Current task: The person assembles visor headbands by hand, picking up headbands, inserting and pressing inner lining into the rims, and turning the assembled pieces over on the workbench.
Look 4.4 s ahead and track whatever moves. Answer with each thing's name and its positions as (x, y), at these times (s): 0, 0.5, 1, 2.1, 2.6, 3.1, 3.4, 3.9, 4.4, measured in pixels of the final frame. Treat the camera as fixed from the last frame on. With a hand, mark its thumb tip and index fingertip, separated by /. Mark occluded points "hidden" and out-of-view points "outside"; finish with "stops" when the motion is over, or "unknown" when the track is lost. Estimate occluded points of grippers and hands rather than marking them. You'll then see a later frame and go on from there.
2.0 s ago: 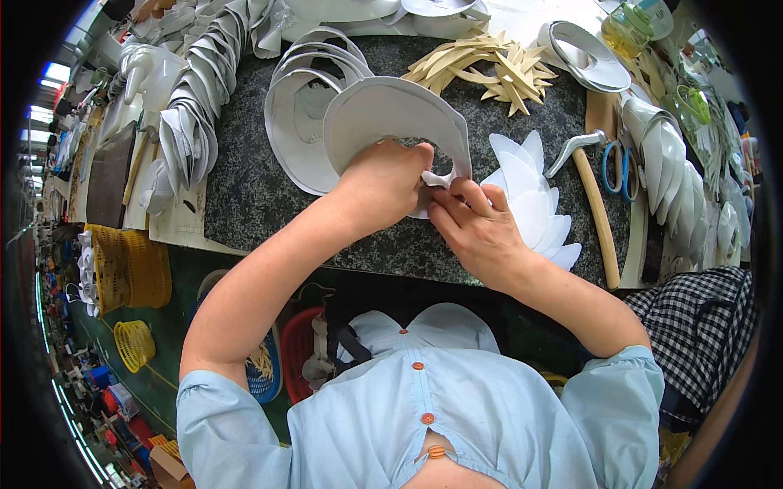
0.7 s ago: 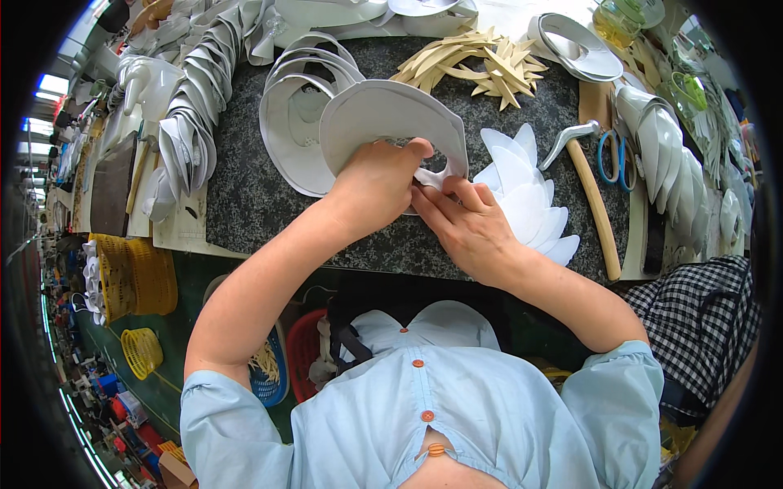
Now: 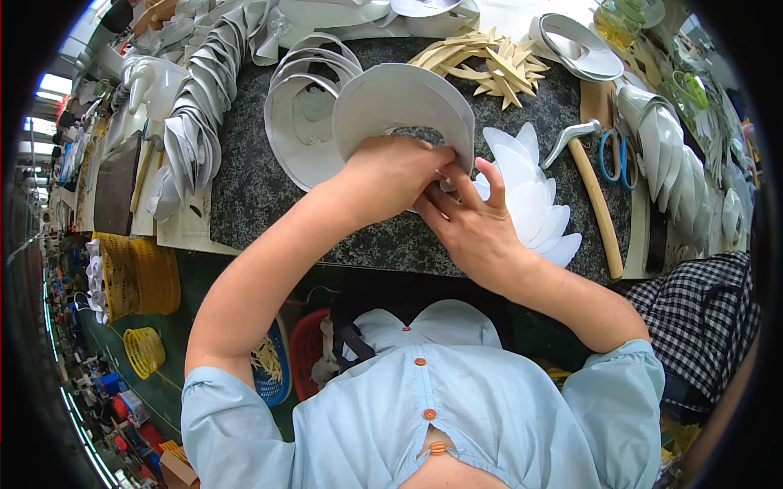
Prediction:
left hand: (430, 178)/(446, 163) (421, 171)/(430, 147) (403, 170)/(415, 159) (429, 175)/(430, 163) (437, 171)/(441, 159) (428, 172)/(440, 150) (420, 161)/(434, 148) (425, 170)/(432, 170) (412, 179)/(412, 171)
right hand: (444, 220)/(424, 196) (454, 223)/(436, 193) (453, 226)/(426, 189) (461, 227)/(443, 194) (461, 229)/(442, 199) (458, 229)/(441, 197) (457, 230)/(440, 198) (457, 232)/(441, 198) (452, 228)/(441, 200)

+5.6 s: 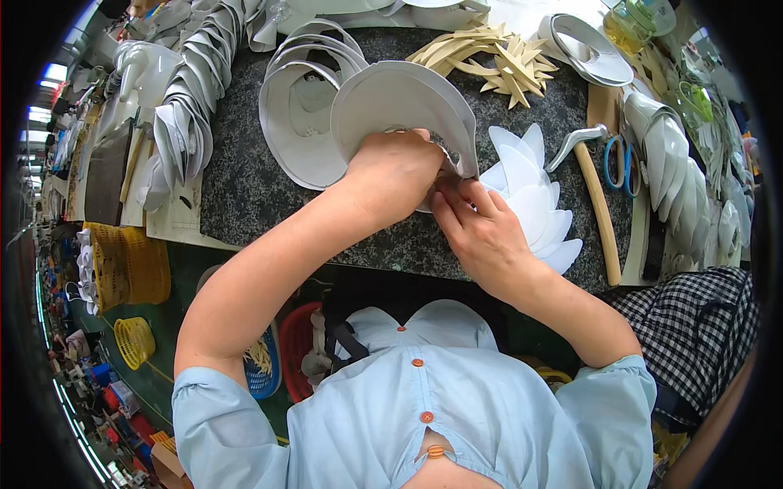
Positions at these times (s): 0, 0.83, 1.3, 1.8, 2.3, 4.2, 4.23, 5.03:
white visor headband with rhinestone bow: (405, 117) (405, 120) (409, 118) (407, 119) (408, 123) (434, 142) (441, 144) (445, 144)
left hand: (419, 176)/(425, 166) (428, 166)/(422, 170) (429, 170)/(425, 168) (420, 174)/(425, 169) (414, 180)/(441, 164) (438, 219)/(443, 188) (434, 217)/(440, 188) (421, 203)/(428, 189)
right hand: (458, 229)/(445, 196) (458, 228)/(446, 198) (457, 227)/(446, 198) (454, 224)/(440, 191) (450, 223)/(431, 188) (463, 204)/(437, 169) (475, 203)/(450, 169) (466, 197)/(473, 192)

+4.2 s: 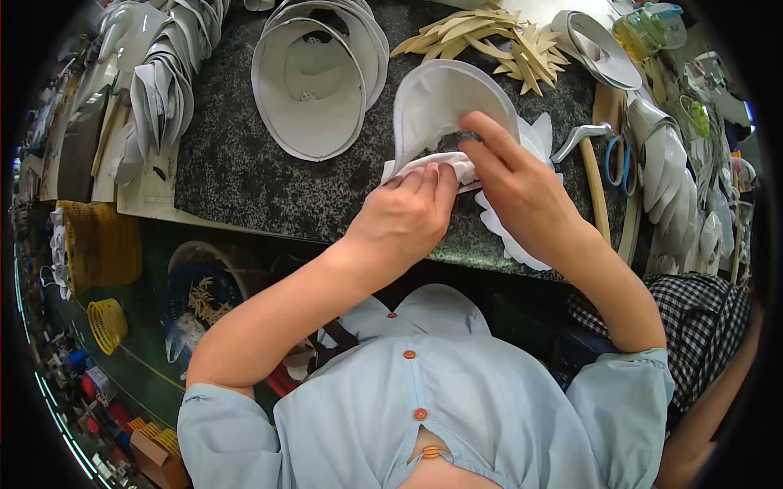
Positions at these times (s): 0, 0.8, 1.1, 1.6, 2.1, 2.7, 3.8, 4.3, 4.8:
white visor headband with rhinestone bow: (453, 122) (454, 123) (465, 136) (466, 152) (477, 139) (462, 152) (449, 133) (430, 136) (437, 124)
left hand: (436, 199)/(446, 169) (424, 183)/(433, 169) (419, 209)/(436, 181) (424, 214)/(448, 182) (435, 203)/(441, 194) (407, 215)/(431, 189) (405, 199)/(424, 179) (402, 202)/(421, 187) (410, 196)/(423, 178)
right hand: (483, 188)/(463, 150) (471, 180)/(478, 176) (481, 216)/(469, 193) (493, 210)/(479, 180) (483, 207)/(482, 195) (476, 224)/(472, 195) (464, 219)/(460, 205) (450, 216)/(448, 205) (442, 199)/(443, 197)

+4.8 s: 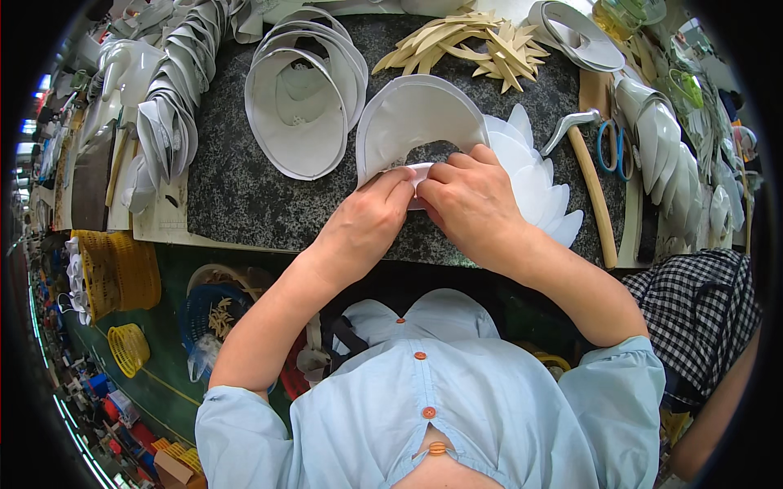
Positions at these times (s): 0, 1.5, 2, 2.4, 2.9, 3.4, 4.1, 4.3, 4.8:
white visor headband with rhinestone bow: (421, 132) (398, 151) (380, 154) (379, 133) (376, 129) (385, 104) (428, 101) (445, 106) (479, 114)
left hand: (404, 203)/(413, 184) (382, 225)/(395, 195) (380, 211)/(391, 191) (374, 196)/(388, 177) (385, 183)/(381, 177) (406, 194)/(406, 176) (420, 199)/(425, 179) (421, 208)/(422, 195) (431, 229)/(438, 206)
right hand: (435, 202)/(435, 201) (438, 216)/(431, 192) (439, 234)/(409, 209) (437, 222)/(413, 192) (429, 226)/(411, 197) (432, 191)/(423, 173) (483, 178)/(451, 146) (496, 203)/(471, 163) (494, 233)/(482, 188)

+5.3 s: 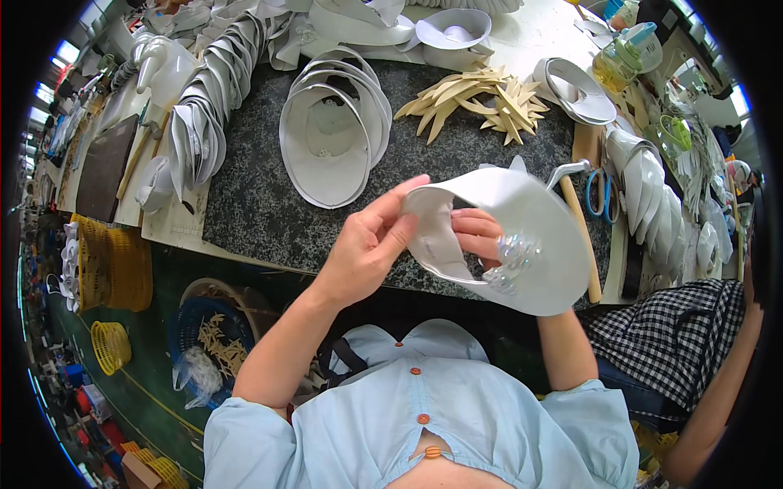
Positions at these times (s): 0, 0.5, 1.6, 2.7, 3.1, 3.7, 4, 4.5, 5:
white visor headband with rhinestone bow: (499, 240) (509, 250) (523, 253) (519, 274) (504, 254) (473, 211) (445, 156) (433, 171) (433, 156)
left hand: (415, 219)/(423, 182) (445, 209)/(456, 182) (472, 224)/(474, 183) (458, 213)/(456, 212) (456, 218)/(461, 210) (375, 157)/(383, 145) (409, 220)/(425, 190) (407, 226)/(412, 209) (395, 209)/(408, 203)
right hand: (465, 264)/(449, 237) (464, 217)/(457, 203) (494, 209)/(475, 179) (482, 201)/(495, 186) (492, 199)/(491, 197) (487, 189)/(473, 183) (467, 185)/(455, 204) (456, 224)/(450, 211) (452, 223)/(443, 213)

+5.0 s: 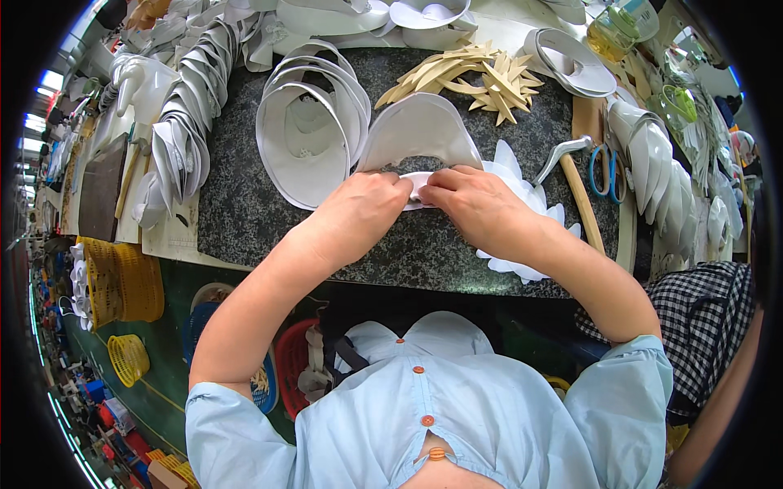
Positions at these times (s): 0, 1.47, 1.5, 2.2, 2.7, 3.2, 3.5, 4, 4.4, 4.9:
white visor headband with rhinestone bow: (420, 144) (421, 184) (420, 183) (426, 159) (427, 153) (426, 174) (426, 167) (421, 169) (415, 186) (418, 188)
left hand: (384, 204)/(397, 196) (395, 225)/(411, 195) (396, 225)/(414, 195) (403, 212)/(411, 204) (398, 216)/(406, 205) (398, 229)/(413, 210) (394, 222)/(408, 206) (388, 233)/(409, 215) (385, 243)/(409, 226) (402, 225)/(418, 201)
right hand: (445, 213)/(436, 203) (450, 223)/(435, 205) (451, 221)/(435, 204) (450, 214)/(447, 208) (447, 219)/(442, 205) (452, 237)/(433, 217) (450, 231)/(428, 205) (453, 236)/(431, 211) (443, 246)/(427, 220) (435, 232)/(421, 202)

